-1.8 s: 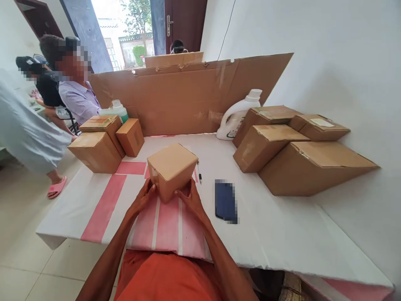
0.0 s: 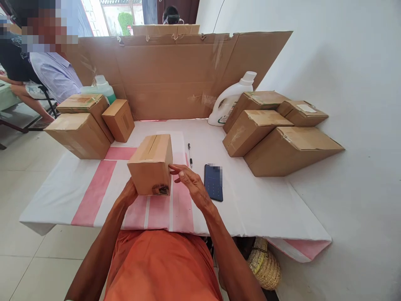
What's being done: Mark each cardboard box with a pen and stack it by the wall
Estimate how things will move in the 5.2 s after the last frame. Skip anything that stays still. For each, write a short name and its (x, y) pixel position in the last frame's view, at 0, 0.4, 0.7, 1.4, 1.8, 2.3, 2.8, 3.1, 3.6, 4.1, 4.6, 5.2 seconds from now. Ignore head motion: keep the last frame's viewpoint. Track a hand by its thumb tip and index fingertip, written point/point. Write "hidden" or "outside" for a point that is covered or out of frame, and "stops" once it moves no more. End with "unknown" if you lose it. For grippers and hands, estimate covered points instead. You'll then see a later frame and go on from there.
cardboard box with torn, scribbled corner hole: (152, 165) (161, 173) (167, 163) (183, 188) (185, 192) (182, 186) (182, 181) (179, 184) (177, 188) stops
black and clear pen: (190, 155) (190, 155) (190, 155) (190, 155) (190, 155) (190, 155) (198, 146) (232, 150) (209, 172) (210, 175) (215, 178) (211, 178)
left hand: (145, 175)/(150, 173) (121, 161)/(141, 167) (145, 152)/(152, 149) (175, 170)/(177, 156) (174, 174)/(178, 157) (162, 163)/(166, 155) (164, 160)/(166, 153) (166, 160)/(168, 153) (176, 176)/(171, 151) (176, 178)/(172, 152) (178, 179)/(172, 153) (173, 178)/(167, 153)
right hand: (180, 171)/(168, 166) (164, 168)/(177, 144) (168, 184)/(183, 175) (190, 168)/(209, 152) (184, 166)/(192, 160) (216, 152)/(215, 155) (193, 140)/(193, 145) (221, 143)/(216, 151) (190, 166)/(187, 168) (182, 168)/(182, 170) (187, 170)/(186, 175) (181, 173)/(180, 178)

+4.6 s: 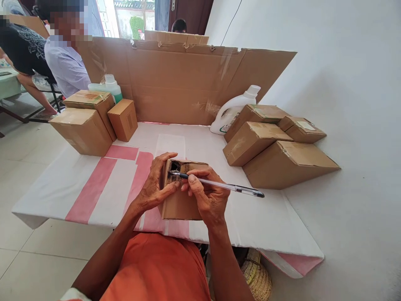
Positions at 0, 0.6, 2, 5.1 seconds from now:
cardboard box with torn, scribbled corner hole: (182, 191) (181, 191) (179, 190) (182, 177)
black and clear pen: (217, 184) (215, 184) (195, 160) (195, 160)
dark smartphone: (223, 189) (223, 189) (209, 190) (215, 191)
left hand: (179, 182)/(176, 156) (175, 181)/(170, 156) (171, 179)/(167, 156) (162, 161)/(166, 156)
right hand: (190, 175)/(188, 179) (183, 177)/(182, 181) (201, 173)/(208, 170) (194, 203)/(205, 185)

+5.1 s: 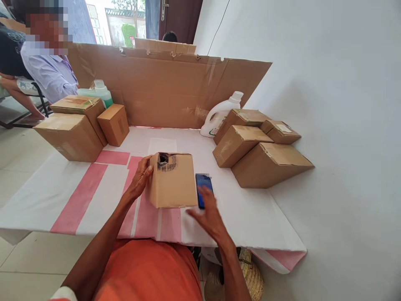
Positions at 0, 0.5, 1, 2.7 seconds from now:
cardboard box with torn, scribbled corner hole: (172, 180) (157, 185) (150, 186) (229, 165)
left hand: (152, 165)/(156, 159) (135, 187)/(135, 175) (128, 202)/(131, 188) (209, 202)/(200, 174)
right hand: (185, 205)/(195, 187) (181, 181)/(178, 174) (160, 225)/(162, 203) (236, 193)/(226, 186)

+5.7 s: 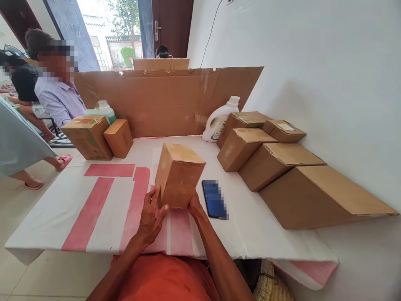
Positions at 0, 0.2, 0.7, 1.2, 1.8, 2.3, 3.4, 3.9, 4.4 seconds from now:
cardboard box with small square corner hole: (179, 175) (171, 180) (182, 182) (163, 178) (162, 180) (156, 177) (151, 212) (161, 216) (164, 202)
left hand: (164, 204)/(160, 187) (163, 212)/(161, 195) (162, 176)/(162, 172) (142, 186)/(147, 177) (142, 192)/(147, 175) (134, 164)/(137, 158) (152, 202)/(148, 186) (134, 187)/(138, 180) (138, 180)/(141, 176)
right hand: (187, 182)/(177, 186) (193, 184)/(180, 186) (167, 208)/(206, 191) (180, 182)/(173, 182) (199, 186)/(180, 183) (180, 175)/(177, 179) (162, 188)/(166, 180) (139, 184)/(147, 173) (186, 165)/(189, 166)

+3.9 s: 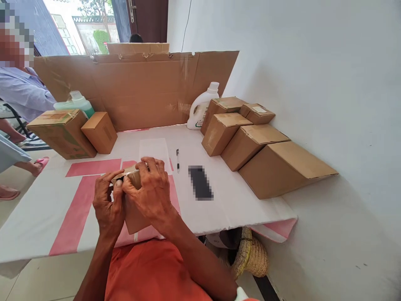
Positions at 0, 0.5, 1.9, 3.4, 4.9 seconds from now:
cardboard box with small square corner hole: (135, 201) (146, 192) (157, 188) (157, 187) hidden
black and clear pen: (178, 161) (178, 157) (166, 171) (170, 156) hidden
dark smartphone: (200, 182) (200, 182) (200, 182) (200, 182) (150, 196)
left hand: (119, 180)/(123, 173) (122, 173)/(126, 168) (152, 182)/(139, 160) (149, 183)/(136, 160) unknown
right hand: (124, 177)/(131, 165) (172, 154)/(175, 154) (154, 167)/(151, 172) (170, 169)/(171, 168) (158, 202)/(146, 193)

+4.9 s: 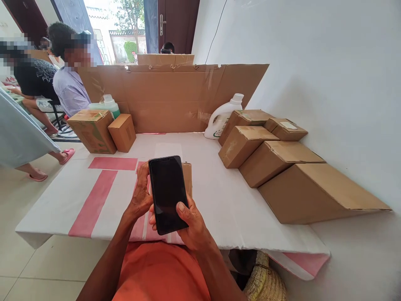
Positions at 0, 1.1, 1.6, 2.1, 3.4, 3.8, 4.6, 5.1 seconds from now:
cardboard box with small square corner hole: hidden (165, 174) (159, 163) (167, 171) (149, 176) (187, 159) (264, 167) (248, 165)
dark smartphone: (169, 194) (214, 187) (211, 189) (214, 190) stops
right hand: (177, 200)/(164, 191) (214, 184)/(212, 189) (213, 186)/(216, 186) (167, 190)/(172, 180) (155, 187)/(163, 180) (192, 187)/(197, 177) (243, 193)/(246, 191) (161, 168)/(160, 168)

